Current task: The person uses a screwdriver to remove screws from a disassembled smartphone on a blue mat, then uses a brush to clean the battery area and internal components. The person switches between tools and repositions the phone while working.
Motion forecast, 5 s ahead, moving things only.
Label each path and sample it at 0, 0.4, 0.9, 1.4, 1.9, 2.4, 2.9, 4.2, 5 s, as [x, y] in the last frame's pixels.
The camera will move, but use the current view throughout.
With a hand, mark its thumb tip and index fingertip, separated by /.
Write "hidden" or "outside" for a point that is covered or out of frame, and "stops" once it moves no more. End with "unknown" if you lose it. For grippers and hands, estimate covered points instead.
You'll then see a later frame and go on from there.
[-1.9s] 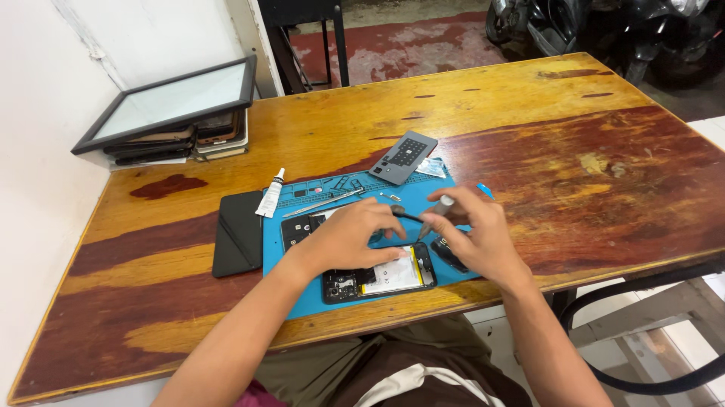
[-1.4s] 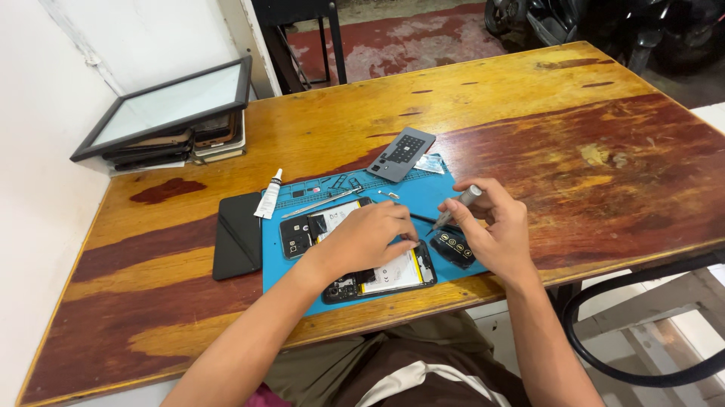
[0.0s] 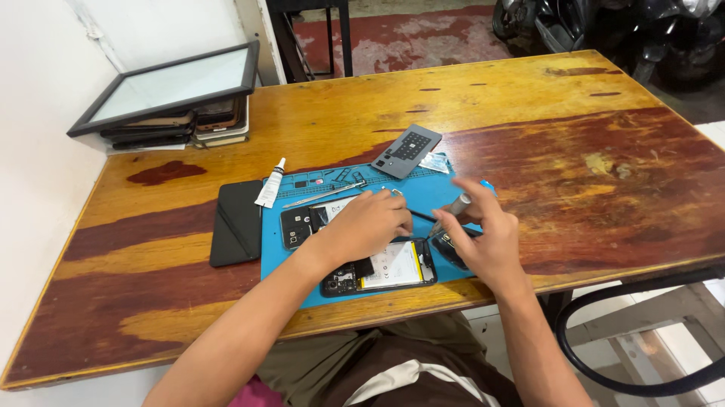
silver precision screwdriver: [450, 215] [445, 213] [443, 216] [434, 215] [435, 217] [433, 220] [440, 213] [444, 228] [440, 229]
left hand: [405, 233]/[405, 232] [430, 242]/[434, 211] [440, 242]/[450, 216] [441, 236]/[420, 222] [427, 248]/[425, 212] [421, 224]/[385, 236] [418, 251]/[417, 232] [402, 232]/[407, 230] [437, 241]/[444, 227]
right hand: [440, 213]/[456, 186] [439, 210]/[446, 186] [447, 202]/[455, 196] [431, 209]/[446, 202] [431, 210]/[444, 201] [432, 208]/[444, 200] [441, 200]/[455, 192] [445, 212]/[457, 205] [443, 219]/[445, 205]

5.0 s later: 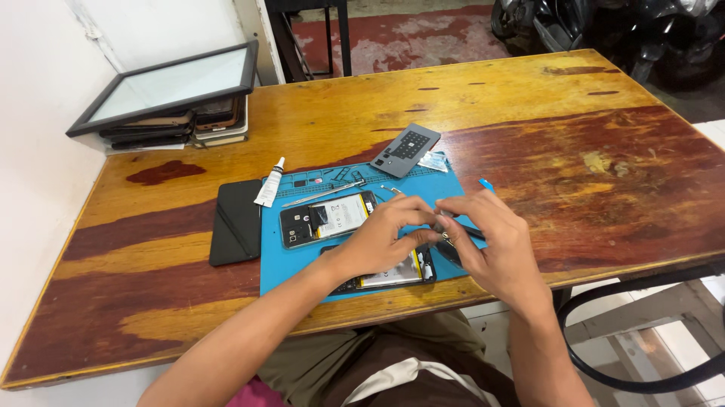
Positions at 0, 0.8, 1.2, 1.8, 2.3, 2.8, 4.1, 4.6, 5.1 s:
left hand: [436, 239]/[444, 225] [437, 257]/[436, 233] [424, 215]/[397, 225] [422, 245]/[418, 240] [420, 247]/[418, 240] [421, 244]/[420, 238] [419, 233]/[393, 227] [419, 256]/[419, 245] [419, 256]/[422, 248]
right hand: [442, 218]/[444, 203] [443, 219]/[453, 208] [437, 220]/[450, 189] [444, 219]/[454, 188] [444, 219]/[455, 189] [443, 220]/[455, 190] [450, 217]/[458, 206] [452, 212]/[460, 203] [454, 211]/[462, 202]

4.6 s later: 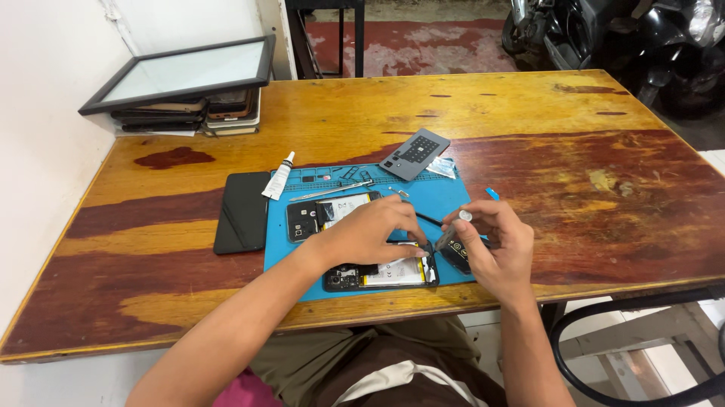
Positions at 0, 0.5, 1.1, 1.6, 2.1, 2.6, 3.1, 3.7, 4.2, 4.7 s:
silver precision screwdriver: [453, 228] [454, 228] [454, 223] [446, 229] [440, 227] [445, 233] [439, 233] [439, 234] [445, 228] [456, 234]
left hand: [420, 260]/[421, 249] [420, 260]/[423, 253] [422, 257]/[423, 249] [410, 243]/[412, 238] [411, 238]/[413, 237] [431, 251]/[436, 229] [423, 254]/[421, 228] [418, 250]/[366, 231] [414, 259]/[415, 240] [410, 239]/[409, 233]
right hand: [457, 219]/[465, 210] [459, 218]/[467, 209] [464, 211]/[473, 203] [456, 215]/[462, 206] [431, 228]/[451, 214] [452, 223]/[443, 193] [431, 231]/[449, 224] [431, 232]/[446, 226] [443, 220]/[456, 216] [458, 223]/[469, 218]

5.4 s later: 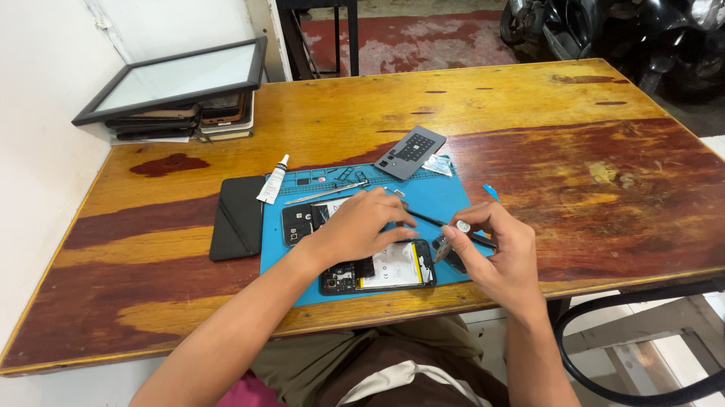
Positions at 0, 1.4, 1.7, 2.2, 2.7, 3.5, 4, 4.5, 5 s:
silver precision screwdriver: [451, 241] [443, 246] [449, 238] [448, 242] [458, 230] [454, 260] [452, 259] stops
left hand: [413, 239]/[410, 228] [425, 256]/[376, 240] [421, 234]/[408, 237] [419, 246]/[414, 240] [428, 260]/[426, 251] [403, 237]/[406, 230] [403, 238]/[405, 233] [431, 279]/[443, 257] [442, 279]/[454, 267]
right hand: [447, 230]/[461, 226] [439, 239]/[452, 229] [448, 231]/[459, 221] [448, 232]/[459, 225] [463, 220]/[471, 213] [454, 254]/[459, 241] [447, 252]/[464, 247] [454, 254]/[464, 245] [450, 254]/[454, 240]

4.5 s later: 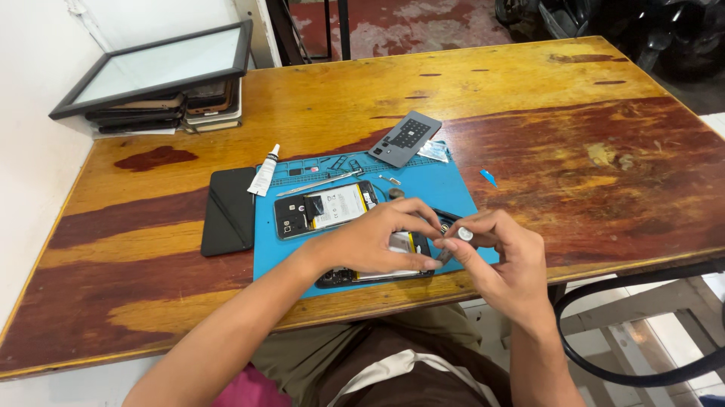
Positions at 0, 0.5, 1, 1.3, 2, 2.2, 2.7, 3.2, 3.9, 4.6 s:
silver precision screwdriver: [453, 245] [451, 242] [449, 247] [451, 252] [455, 247] [452, 251] [451, 250] [452, 249] [453, 248] [471, 243]
left hand: [429, 268]/[440, 245] [440, 267]/[452, 254] [427, 274]/[408, 255] [435, 271]/[401, 252] [422, 253]/[381, 239] [421, 251]/[399, 244] [421, 255]/[411, 246] [421, 261]/[417, 250] [424, 270]/[410, 251] [425, 274]/[424, 266]
right hand: [451, 241]/[461, 233] [448, 242]/[452, 228] [440, 249]/[452, 227] [443, 256]/[456, 236] [451, 250]/[462, 232] [450, 251]/[460, 235] [450, 250]/[460, 234] [451, 248]/[458, 233] [449, 246]/[462, 231] [474, 234]/[484, 221]

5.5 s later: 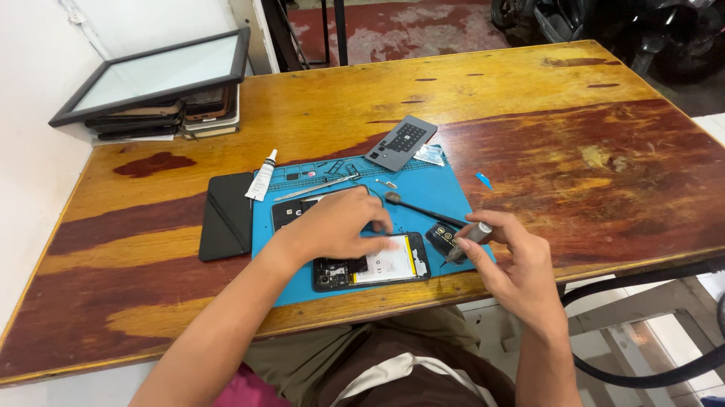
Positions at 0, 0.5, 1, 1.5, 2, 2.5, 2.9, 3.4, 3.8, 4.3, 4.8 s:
silver precision screwdriver: [468, 242] [458, 227] [448, 220] [444, 219] [450, 224] [436, 215] [447, 218] [444, 215] [440, 210] [499, 229] [473, 238]
left hand: [392, 251]/[382, 236] [379, 307]/[383, 247] [379, 305]/[381, 246] [390, 237]/[392, 222] [390, 232]/[395, 226] [387, 222]/[394, 217] [388, 224]/[394, 219] [394, 226]/[399, 219] [408, 228]/[405, 221] [401, 221]/[398, 215] [387, 317]/[406, 248]
right hand: [464, 241]/[472, 216] [457, 227]/[471, 218] [447, 222]/[461, 214] [440, 219]/[454, 211] [450, 223]/[463, 215] [431, 215]/[445, 207] [447, 217]/[460, 210] [442, 214]/[455, 206] [439, 207]/[451, 200] [500, 230]/[513, 212] [463, 248]/[490, 204]

